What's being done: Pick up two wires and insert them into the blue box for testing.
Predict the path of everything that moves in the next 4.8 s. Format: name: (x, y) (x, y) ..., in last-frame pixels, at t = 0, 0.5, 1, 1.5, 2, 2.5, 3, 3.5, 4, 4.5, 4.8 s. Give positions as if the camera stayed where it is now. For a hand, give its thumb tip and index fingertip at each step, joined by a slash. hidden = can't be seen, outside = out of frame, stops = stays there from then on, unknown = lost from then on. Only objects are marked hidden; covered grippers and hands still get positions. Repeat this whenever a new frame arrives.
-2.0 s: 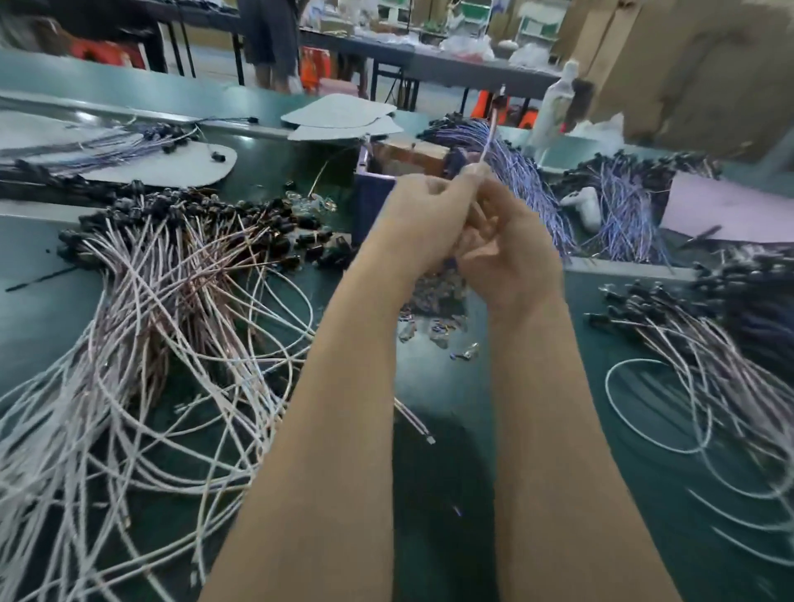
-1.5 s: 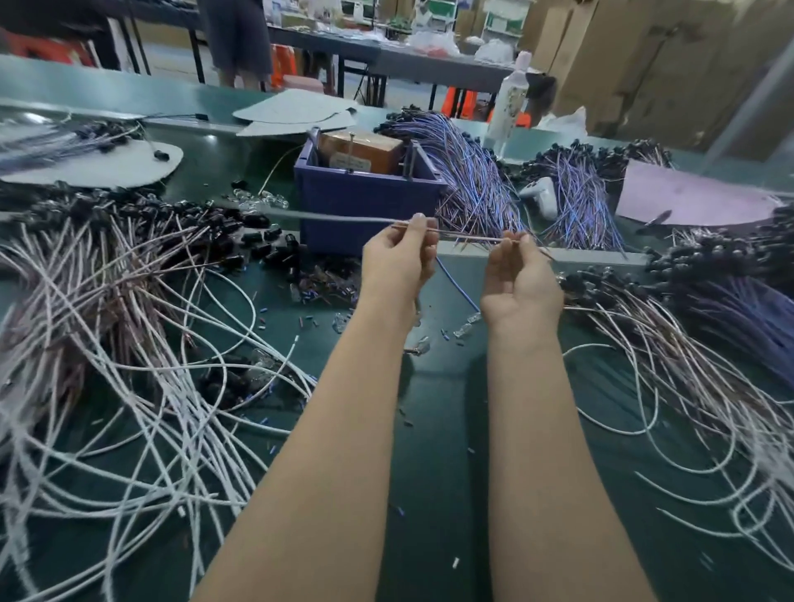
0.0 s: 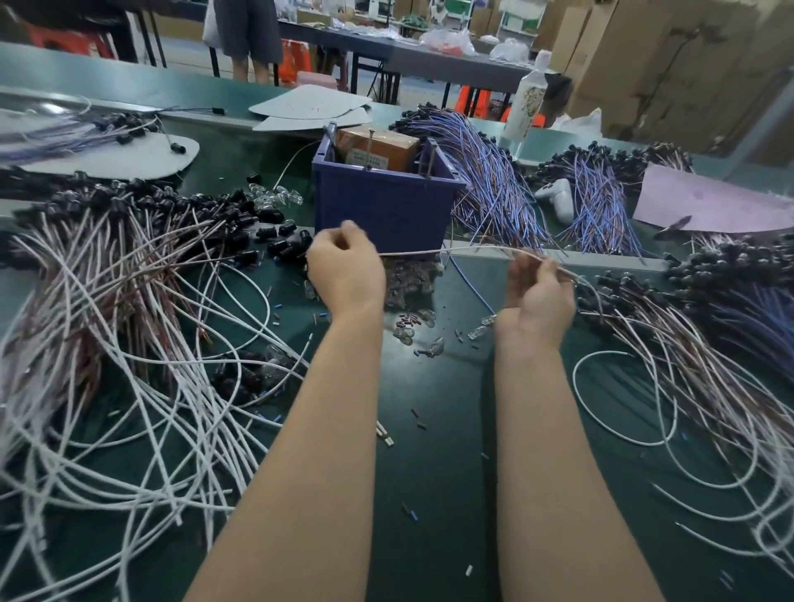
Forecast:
white and brown wire pair with black bulb socket: (465, 248) (454, 257) (448, 277) (446, 266) (444, 260) (465, 250) (480, 178) (441, 256) (418, 248) (414, 288) (421, 302)
left hand: (352, 224)/(365, 229) (362, 234)/(385, 241) (313, 233)/(316, 214) (264, 218)/(286, 219) (293, 224)/(317, 222) (334, 221)/(296, 204) (327, 188)/(348, 188) (424, 215)/(434, 235) (417, 243)/(432, 253) (358, 210)/(378, 214) (361, 201)/(371, 204)
right hand: (537, 253)/(536, 252) (514, 254)/(514, 253) (523, 269)/(544, 261) (544, 277)/(539, 264) (542, 274)/(538, 264) (525, 262)/(536, 249) (565, 206)/(565, 205) (433, 222)/(421, 243) (458, 222)/(441, 241) (472, 200)/(452, 202) (472, 214)/(456, 231)

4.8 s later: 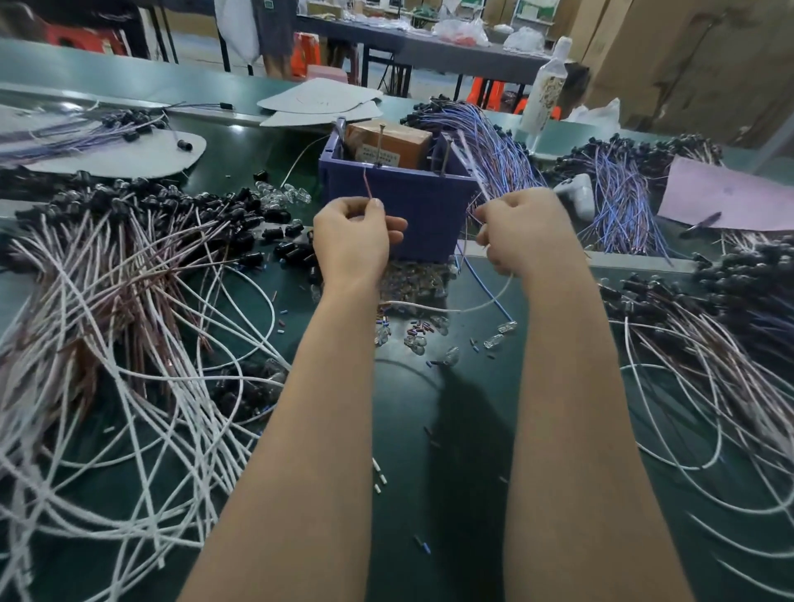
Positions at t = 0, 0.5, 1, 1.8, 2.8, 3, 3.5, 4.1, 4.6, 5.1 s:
white and brown wire pair with black bulb socket: (434, 309) (431, 314) (419, 319) (420, 322) (419, 322) (420, 322) (418, 322) (418, 319) stops
left hand: (371, 201)/(381, 205) (376, 203)/(371, 198) (381, 215)/(389, 205) (405, 209)/(385, 200) (377, 220)/(373, 196) (373, 217)/(378, 187) (366, 216)/(373, 185) (365, 218)/(369, 189) (356, 216)/(359, 184) (358, 216)/(360, 183)
right hand: (490, 215)/(472, 233) (503, 190)/(493, 172) (477, 214)/(487, 162) (448, 202)/(441, 190) (444, 203)/(436, 194) (443, 206)/(434, 197) (440, 207)/(430, 200) (439, 208)/(431, 200) (439, 208)/(429, 200) (468, 195)/(463, 181)

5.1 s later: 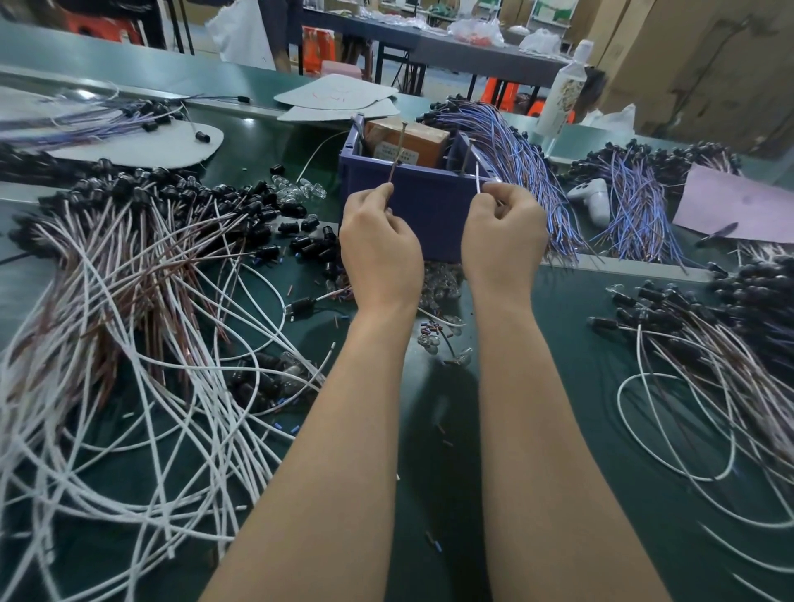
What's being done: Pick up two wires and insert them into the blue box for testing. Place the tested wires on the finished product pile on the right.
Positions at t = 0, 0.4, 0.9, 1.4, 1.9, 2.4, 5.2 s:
white and brown wire pair with black bulb socket: (429, 315) (428, 317) (428, 317) (402, 315) (398, 273) (772, 142) hidden
left hand: (377, 213)/(379, 180) (378, 208)/(376, 176) (386, 205)/(395, 184) (350, 102)/(372, 90) (388, 219)/(379, 277) (666, 53)/(700, 86) (467, 191)/(491, 239)
right hand: (487, 196)/(483, 182) (467, 203)/(457, 190) (471, 201)/(463, 188) (369, 276)/(368, 283) (400, 236)/(400, 238) outside (518, 204)/(516, 205)

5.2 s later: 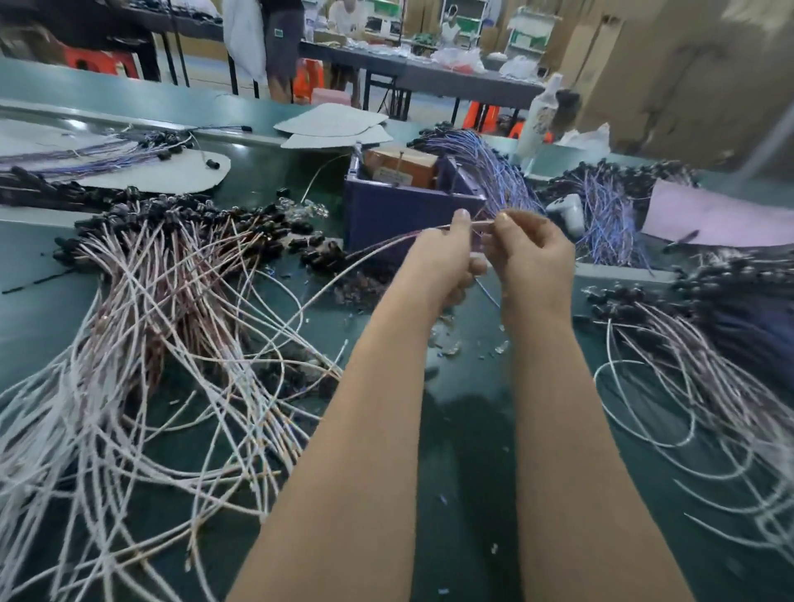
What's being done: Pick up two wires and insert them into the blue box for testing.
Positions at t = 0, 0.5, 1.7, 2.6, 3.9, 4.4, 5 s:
white and brown wire pair with black bulb socket: (403, 238) (463, 246) (435, 236) (473, 245) (498, 210) (525, 226) (534, 227)
left hand: (455, 208)/(476, 247) (478, 242)/(495, 247) (446, 238)/(451, 241) (422, 250)/(428, 250) (430, 229)/(451, 232) (438, 233)/(449, 232) (427, 228)/(450, 238)
right hand: (498, 217)/(496, 218) (535, 235)/(529, 242) (457, 232)/(451, 241) (523, 238)/(508, 243) (454, 232)/(448, 230) (457, 231)/(456, 231) (458, 230)/(456, 238)

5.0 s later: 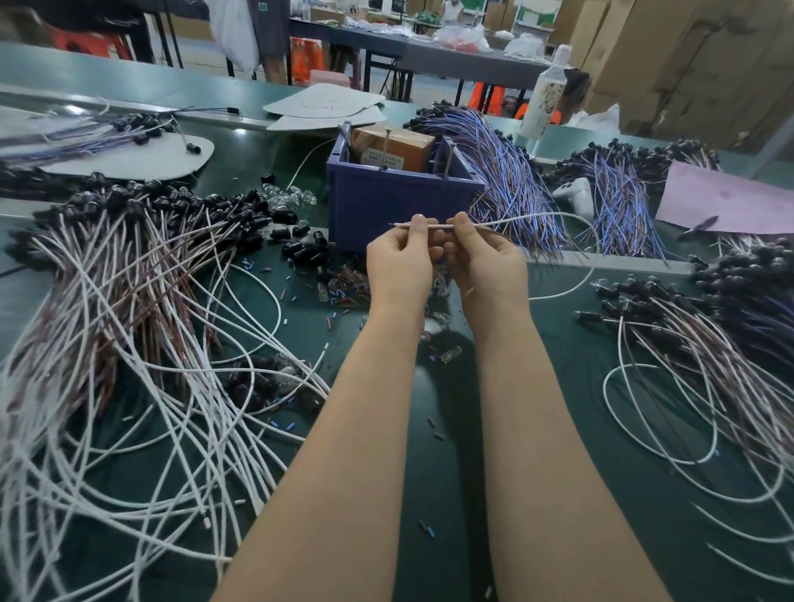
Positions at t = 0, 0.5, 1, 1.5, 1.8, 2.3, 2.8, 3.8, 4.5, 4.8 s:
white and brown wire pair with black bulb socket: (540, 215) (550, 221) (521, 205) (544, 221) (519, 219) (435, 224) (424, 358) (417, 360) (419, 365) (422, 368)
left hand: (418, 217)/(445, 227) (392, 216)/(410, 230) (406, 217)/(421, 225) (392, 240)/(384, 228) (439, 219)/(460, 226) (383, 203)/(407, 209) (415, 211)/(423, 212) (380, 209)/(381, 201) (376, 206)/(377, 195) (383, 204)/(385, 192)
right hand: (454, 218)/(451, 227) (477, 209)/(476, 217) (442, 213)/(440, 223) (475, 209)/(474, 216) (446, 214)/(443, 225) (451, 154)/(437, 180) (422, 209)/(413, 219) (438, 226)/(433, 229) (433, 233)/(427, 237) (432, 232)/(427, 235)

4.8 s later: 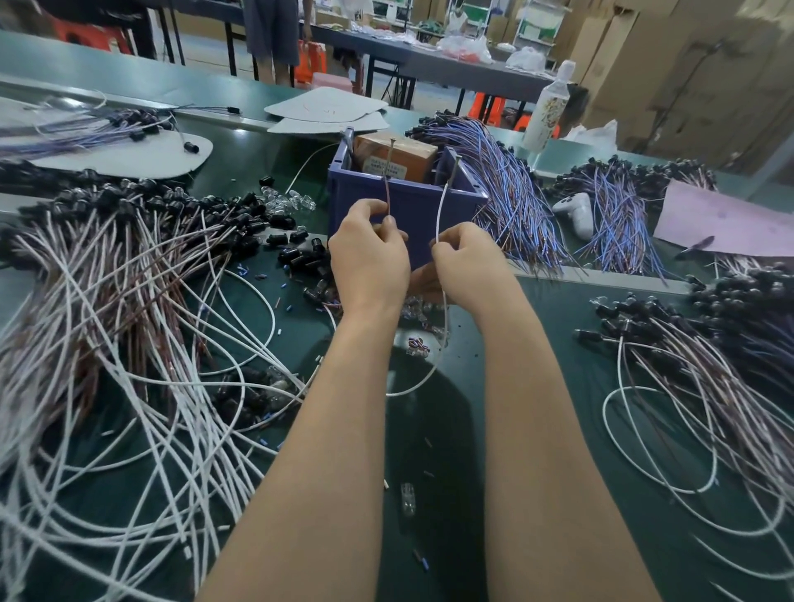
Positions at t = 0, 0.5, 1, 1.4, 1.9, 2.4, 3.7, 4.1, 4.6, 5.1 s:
right hand: (434, 245)/(428, 248) (444, 248)/(433, 255) (437, 238)/(431, 237) (439, 239)/(438, 241) (434, 240)/(430, 238) (438, 235)/(432, 235) (430, 234)/(426, 232) (429, 237)/(425, 233) (439, 238)/(434, 240) (458, 236)/(449, 247)

